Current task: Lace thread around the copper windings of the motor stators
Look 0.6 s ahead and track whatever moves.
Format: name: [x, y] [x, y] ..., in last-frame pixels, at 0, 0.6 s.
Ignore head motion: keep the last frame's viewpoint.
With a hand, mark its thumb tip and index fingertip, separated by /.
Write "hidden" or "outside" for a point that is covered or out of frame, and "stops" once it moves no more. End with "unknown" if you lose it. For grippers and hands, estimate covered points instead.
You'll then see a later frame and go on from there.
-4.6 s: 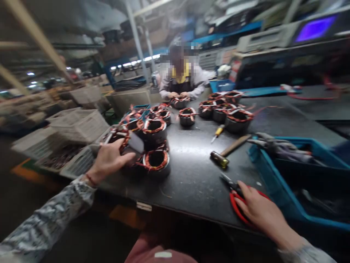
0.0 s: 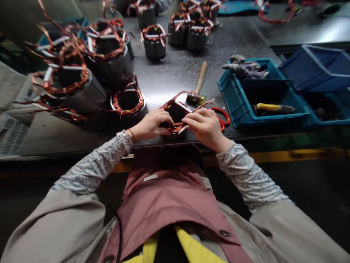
left hand: [170, 131]/[171, 126] [160, 129]/[163, 109]
right hand: [183, 122]/[180, 120] [183, 130]/[179, 124]

